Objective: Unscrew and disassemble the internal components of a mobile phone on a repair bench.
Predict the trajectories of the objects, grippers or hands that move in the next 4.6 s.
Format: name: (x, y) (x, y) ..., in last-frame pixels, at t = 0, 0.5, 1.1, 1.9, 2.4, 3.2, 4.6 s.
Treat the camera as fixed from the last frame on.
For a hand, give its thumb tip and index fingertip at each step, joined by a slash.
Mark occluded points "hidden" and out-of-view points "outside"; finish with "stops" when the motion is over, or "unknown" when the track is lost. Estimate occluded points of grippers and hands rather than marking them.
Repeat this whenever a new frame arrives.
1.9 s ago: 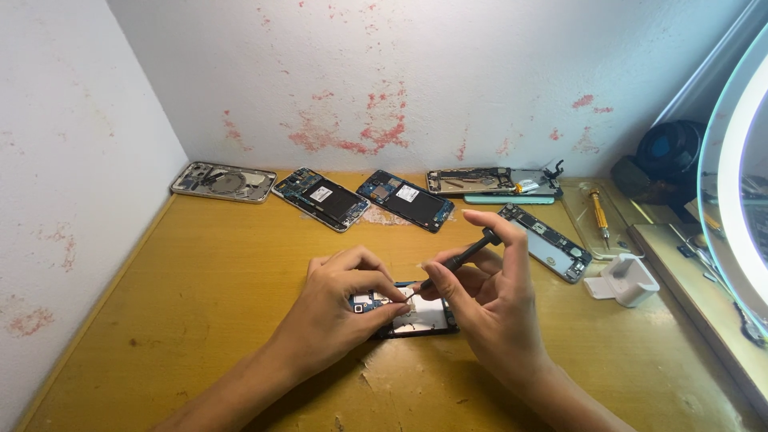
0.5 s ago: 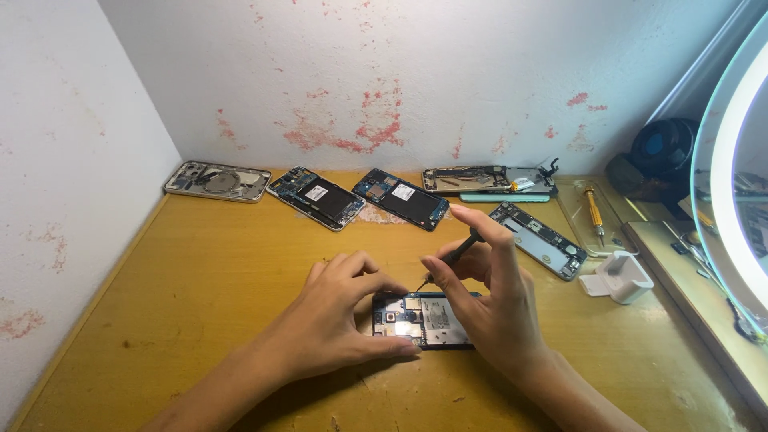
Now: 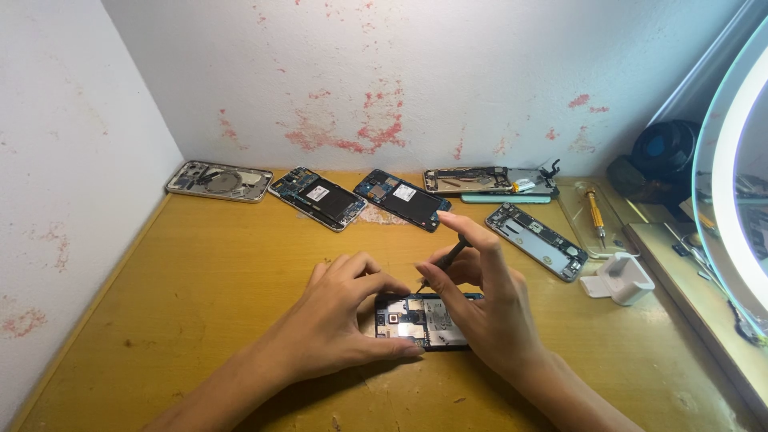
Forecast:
black precision screwdriver: (445, 260) (447, 261) (447, 260) (432, 261) (434, 260) (434, 261) (428, 260)
left hand: (412, 356)/(403, 296) (412, 356)/(406, 294) (412, 357)/(406, 296) (411, 357)/(405, 297) (401, 314)/(389, 289) (378, 281)/(369, 281) (379, 278)/(362, 280)
right hand: (426, 272)/(452, 215) (426, 271)/(454, 212) (429, 269)/(457, 208) (419, 274)/(428, 214) (420, 264)/(435, 212) (422, 265)/(432, 215) (416, 268)/(423, 213)

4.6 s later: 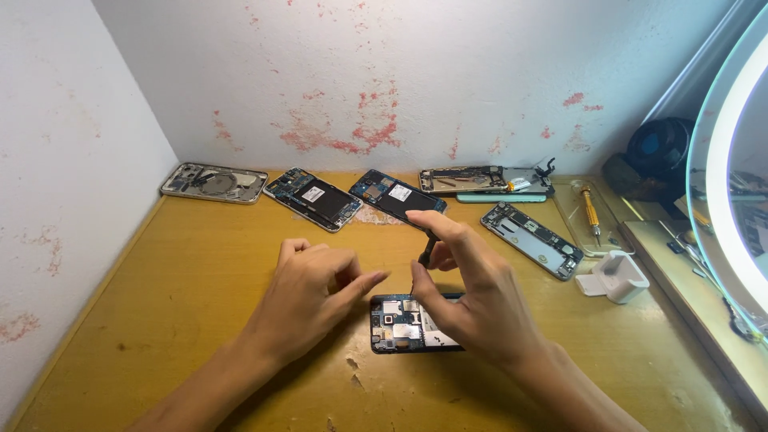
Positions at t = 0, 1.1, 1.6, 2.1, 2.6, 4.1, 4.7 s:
black precision screwdriver: (424, 260) (457, 255) (456, 259) (452, 261) (452, 264) (441, 271) (438, 266)
opened phone with blue circuit board and silver battery bay: (431, 323) (422, 306) (422, 307) (422, 309) (421, 310) (423, 311) (453, 324)
left hand: (376, 279)/(360, 281) (399, 344)/(379, 293) (398, 344)/(380, 291) (407, 321)/(394, 311) (403, 311)/(386, 305) (402, 315)/(388, 300) (406, 361)/(399, 301)
right hand: (413, 269)/(419, 214) (437, 257)/(457, 201) (433, 264)/(460, 208) (427, 265)/(464, 211) (428, 269)/(466, 215) (420, 281)/(457, 225) (417, 276)/(450, 218)

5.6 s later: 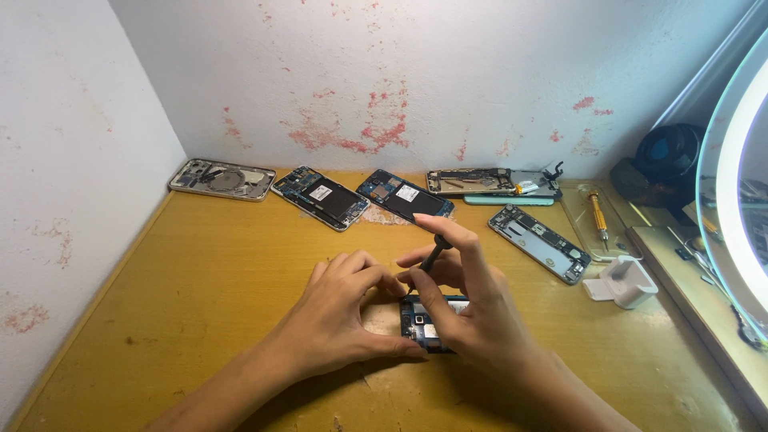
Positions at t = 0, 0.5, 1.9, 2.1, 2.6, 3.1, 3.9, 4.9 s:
black precision screwdriver: (427, 264) (419, 265) (420, 268) (420, 267) (418, 271) (423, 266) (420, 270) (414, 274)
left hand: (413, 356)/(395, 299) (413, 357)/(396, 297) (412, 353)/(400, 285) (413, 353)/(398, 296) (388, 341)/(395, 296) (390, 324)/(396, 295) (388, 324)/(394, 296) (387, 307)/(393, 270)
right hand: (412, 279)/(425, 218) (403, 275)/(414, 218) (399, 280)/(412, 232) (408, 277)/(418, 216) (409, 283)/(412, 227) (413, 278)/(422, 224) (405, 281)/(416, 229) (409, 293)/(408, 231)

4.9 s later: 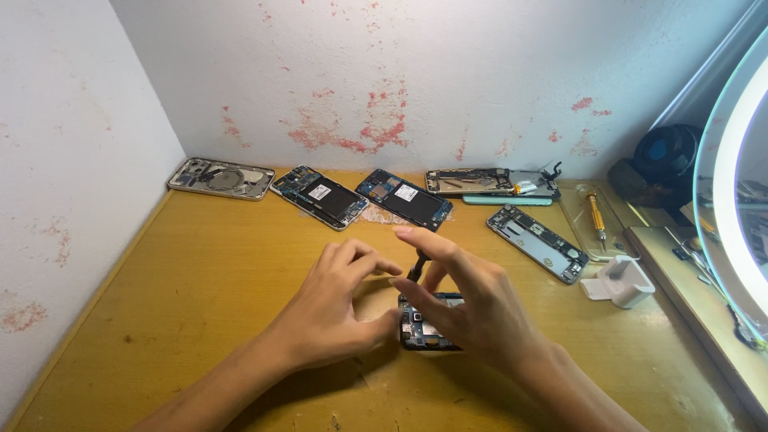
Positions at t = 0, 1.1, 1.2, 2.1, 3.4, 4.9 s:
black precision screwdriver: (414, 275) (467, 257) (464, 261) (460, 256) (450, 273) (444, 264)
opened phone with blue circuit board and silver battery bay: (458, 322) (446, 311) stops
left hand: (387, 307)/(393, 270) (401, 344)/(390, 291) (401, 344)/(390, 292) (419, 331)/(404, 301) (403, 313)/(391, 306) (411, 342)/(401, 283)
right hand: (409, 293)/(408, 232) (450, 263)/(461, 206) (448, 265)/(455, 211) (445, 256)/(468, 202) (432, 281)/(466, 228) (423, 277)/(454, 214)

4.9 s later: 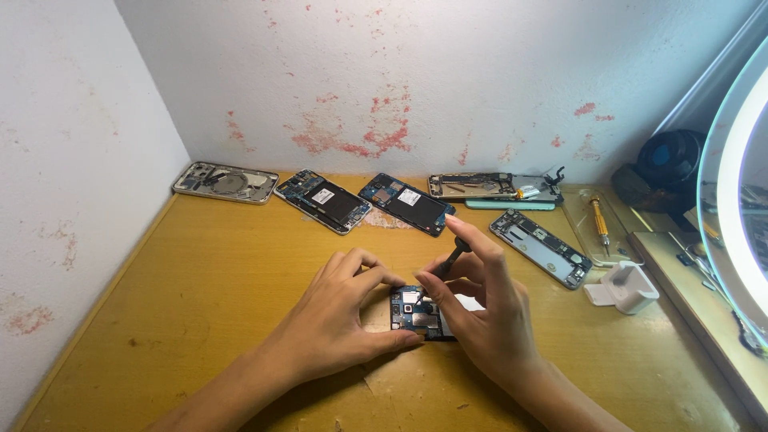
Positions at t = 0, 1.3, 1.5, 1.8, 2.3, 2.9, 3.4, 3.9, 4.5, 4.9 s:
black precision screwdriver: (445, 268) (429, 277) (432, 270) (428, 270) (427, 273) (430, 271) (429, 271) (475, 250) (468, 265) (465, 255)
right hand: (425, 280)/(455, 217) (412, 286)/(427, 241) (425, 281)/(435, 224) (410, 284)/(423, 230) (409, 284)/(423, 229) (422, 279)/(428, 227) (423, 280)/(423, 226) (461, 255)/(479, 194) (454, 271)/(463, 212) (445, 262)/(481, 202)

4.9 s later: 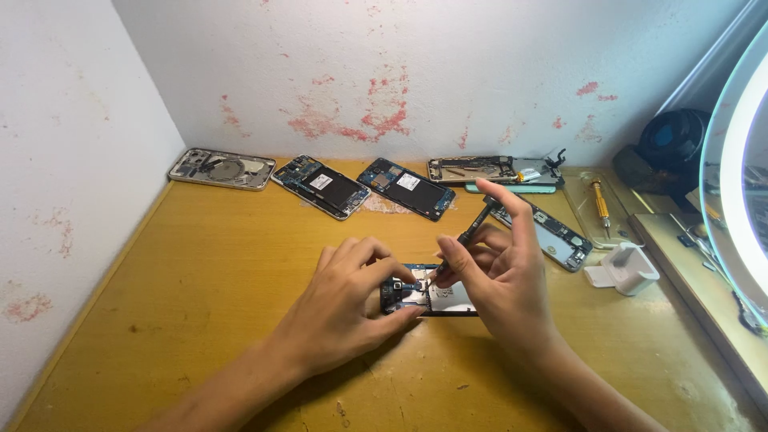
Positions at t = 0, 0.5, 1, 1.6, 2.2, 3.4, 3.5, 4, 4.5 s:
black precision screwdriver: (463, 238) (460, 243) (462, 243) (461, 246) (446, 253) (421, 256) (415, 258) (421, 259) (424, 257)
left hand: (415, 320)/(408, 283) (409, 313)/(406, 298) (408, 306)/(402, 295) (409, 305)/(401, 294) (398, 313)/(396, 265) (404, 322)/(387, 265) (404, 323)/(391, 267) (409, 324)/(395, 269) (412, 325)/(397, 266)
right hand: (443, 245)/(480, 184) (440, 249)/(477, 192) (443, 249)/(483, 191) (443, 253)/(482, 192) (428, 265)/(471, 195) (409, 270)/(425, 205) (404, 274)/(410, 213) (400, 278)/(414, 222) (420, 279)/(420, 216)

